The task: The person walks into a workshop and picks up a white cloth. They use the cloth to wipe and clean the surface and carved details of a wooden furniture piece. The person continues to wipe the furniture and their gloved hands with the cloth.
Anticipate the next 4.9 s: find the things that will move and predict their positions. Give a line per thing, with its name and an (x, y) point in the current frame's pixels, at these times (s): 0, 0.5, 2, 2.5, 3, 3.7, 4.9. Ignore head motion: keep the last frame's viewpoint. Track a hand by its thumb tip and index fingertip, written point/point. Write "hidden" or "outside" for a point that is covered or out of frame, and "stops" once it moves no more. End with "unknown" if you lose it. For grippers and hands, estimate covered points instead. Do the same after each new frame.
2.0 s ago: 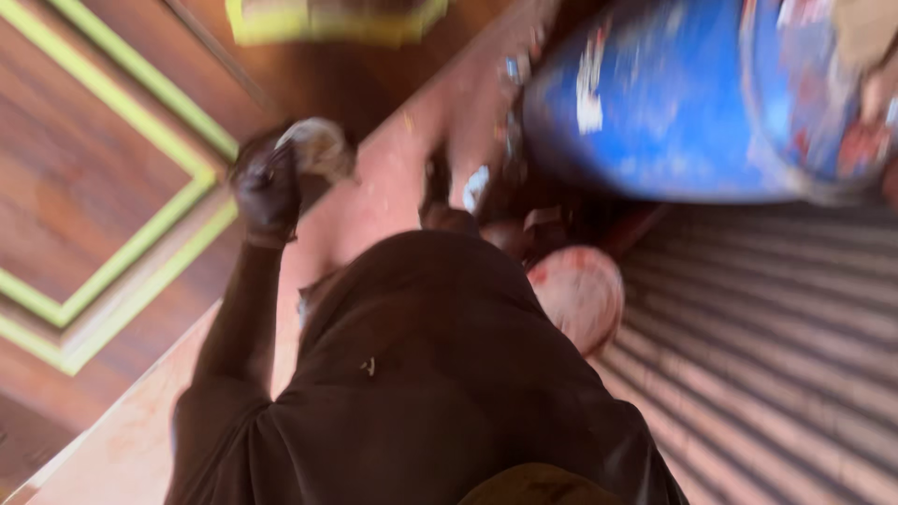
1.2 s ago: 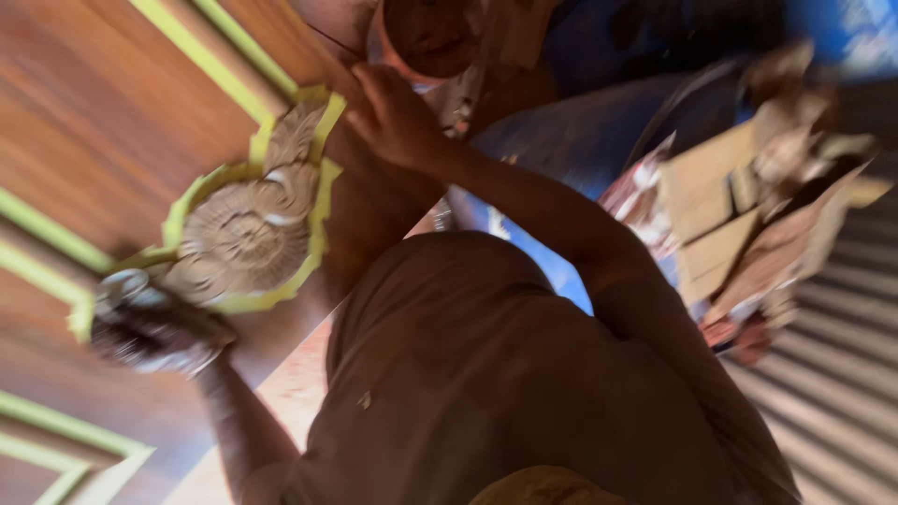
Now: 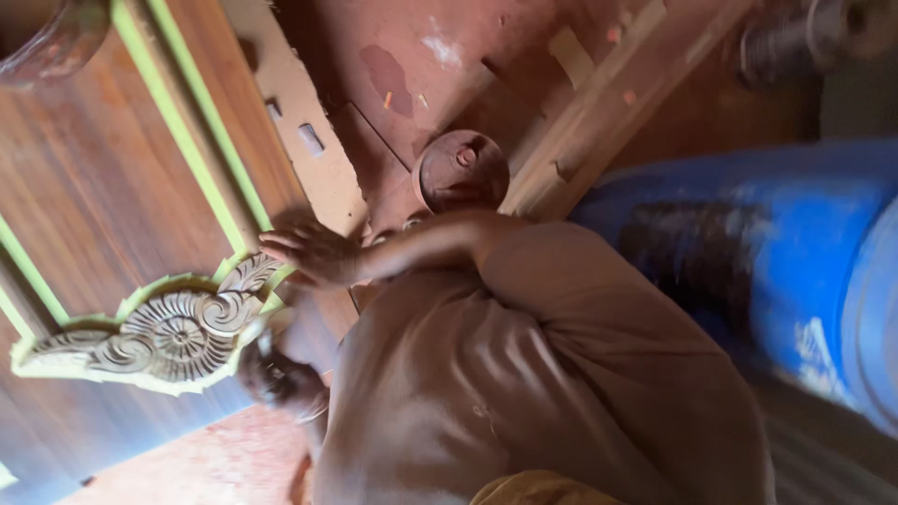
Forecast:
white latex glove: (278, 334) (347, 231) outside outside outside outside outside
left hand: (260, 346)/(254, 345) (331, 237)/(333, 233) outside outside outside outside outside
right hand: (289, 288)/(263, 247) (497, 192)/(510, 179) (670, 69)/(665, 81) outside outside outside unknown

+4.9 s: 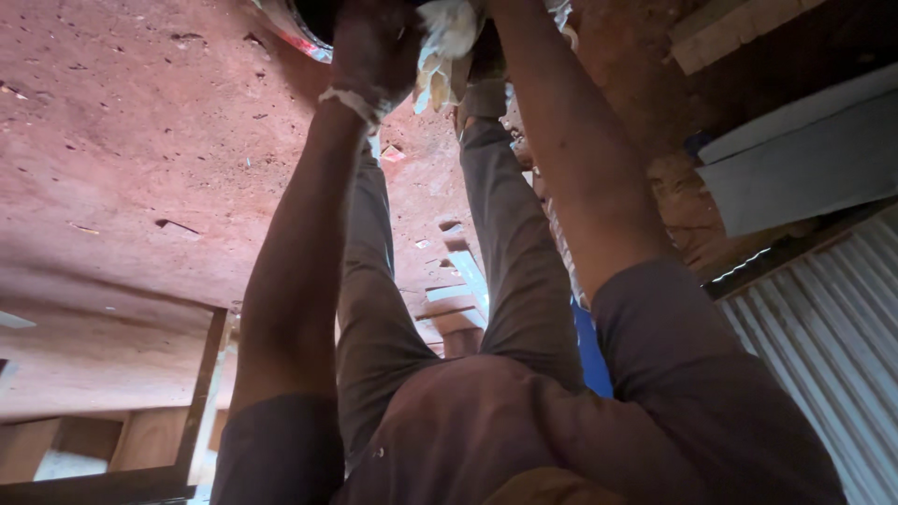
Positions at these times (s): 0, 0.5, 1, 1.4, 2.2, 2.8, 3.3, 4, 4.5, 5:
white latex glove: (443, 49) (437, 63) (452, 102) (444, 284) outside outside outside outside outside outside
brown-stained latex glove: hidden hidden hidden (574, 308) outside outside outside outside outside outside
left hand: (431, 30)/(426, 28) (402, 57)/(404, 43) (434, 118)/(438, 107) (420, 320)/(430, 299) outside outside outside outside outside outside

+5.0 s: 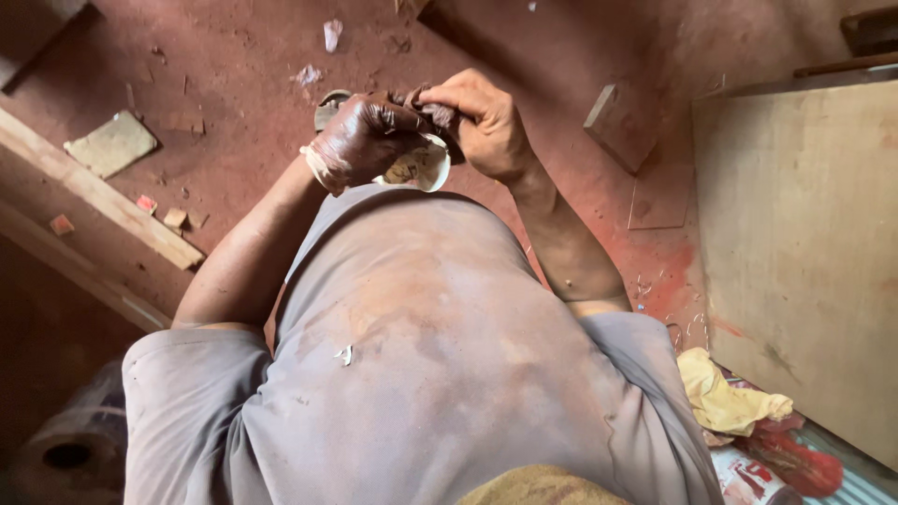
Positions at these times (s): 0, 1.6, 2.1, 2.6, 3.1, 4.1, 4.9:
white latex glove: (418, 164) outside outside outside outside outside outside
brown-stained latex glove: (438, 118) outside outside stops
left hand: (423, 145)/(431, 131) outside outside outside outside outside outside
right hand: (440, 113)/(425, 101) outside outside outside outside outside outside

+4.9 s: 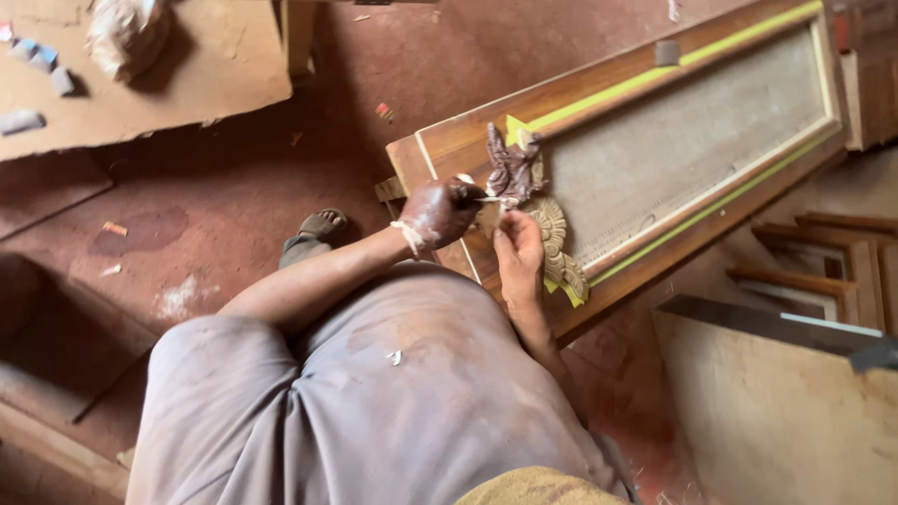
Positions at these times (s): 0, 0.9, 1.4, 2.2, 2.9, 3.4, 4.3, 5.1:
white latex glove: (484, 199) (476, 198) (504, 185) (558, 203) (549, 168) (508, 111) (497, 134) (521, 193)
left hand: (480, 204)/(488, 198) (485, 253)/(533, 225) (518, 247)/(551, 222) (534, 254)/(552, 253) (510, 223)/(542, 205) (463, 145)/(482, 116) (468, 83)/(471, 84) (499, 167)/(507, 152)
right hand: (500, 229)/(507, 210) (468, 249)/(465, 242) (493, 220)/(482, 204) (527, 227)/(537, 199) (561, 203)/(563, 174) (493, 150)/(501, 115) (518, 150)/(515, 128) (507, 217)/(507, 211)

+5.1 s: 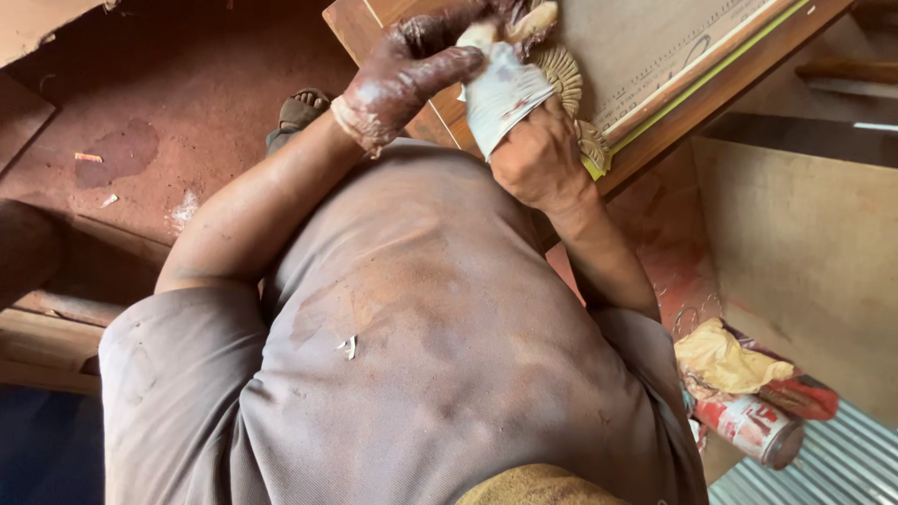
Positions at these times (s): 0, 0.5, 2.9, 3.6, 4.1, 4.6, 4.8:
white latex glove: (502, 87) (451, 77) (519, 75) (511, 100) (519, 80) (486, 31) (485, 30)
left hand: (465, 55)/(474, 22) (411, 25)/(422, 6) (517, 64)/(507, 57) (509, 62)/(502, 57) (528, 105)/(516, 100) (530, 119)/(537, 98) (534, 128)/(556, 96)
right hand: (487, 126)/(486, 116) (507, 130)/(506, 100) (540, 95)/(556, 69) (537, 99)/(544, 83) (534, 107)/(519, 103) (525, 65)/(516, 72) (525, 72)/(524, 60)

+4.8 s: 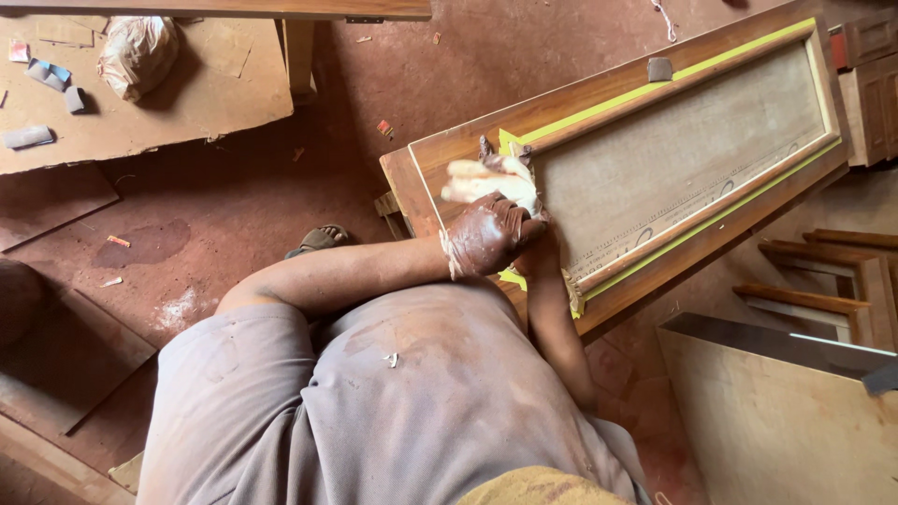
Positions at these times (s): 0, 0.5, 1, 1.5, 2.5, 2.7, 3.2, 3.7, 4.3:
white latex glove: (494, 181) (537, 163) (531, 178) (519, 176) (482, 165) (469, 169) (444, 145) (488, 117) (504, 154)
left hand: (524, 243)/(542, 220) (537, 218)/(547, 185) (524, 230)/(538, 209) (528, 232)/(523, 205) (466, 202)/(474, 193) (455, 202)/(461, 193) (444, 193)/(448, 182) (476, 178)/(477, 158) (508, 214)/(507, 199)
right hand: (518, 219)/(518, 212) (548, 184)/(542, 161) (547, 178)/(532, 158) (538, 188)/(524, 184) (501, 180)/(498, 175) (489, 180)/(487, 177) (465, 146)/(456, 142) (528, 122)/(497, 103) (535, 155)/(494, 149)

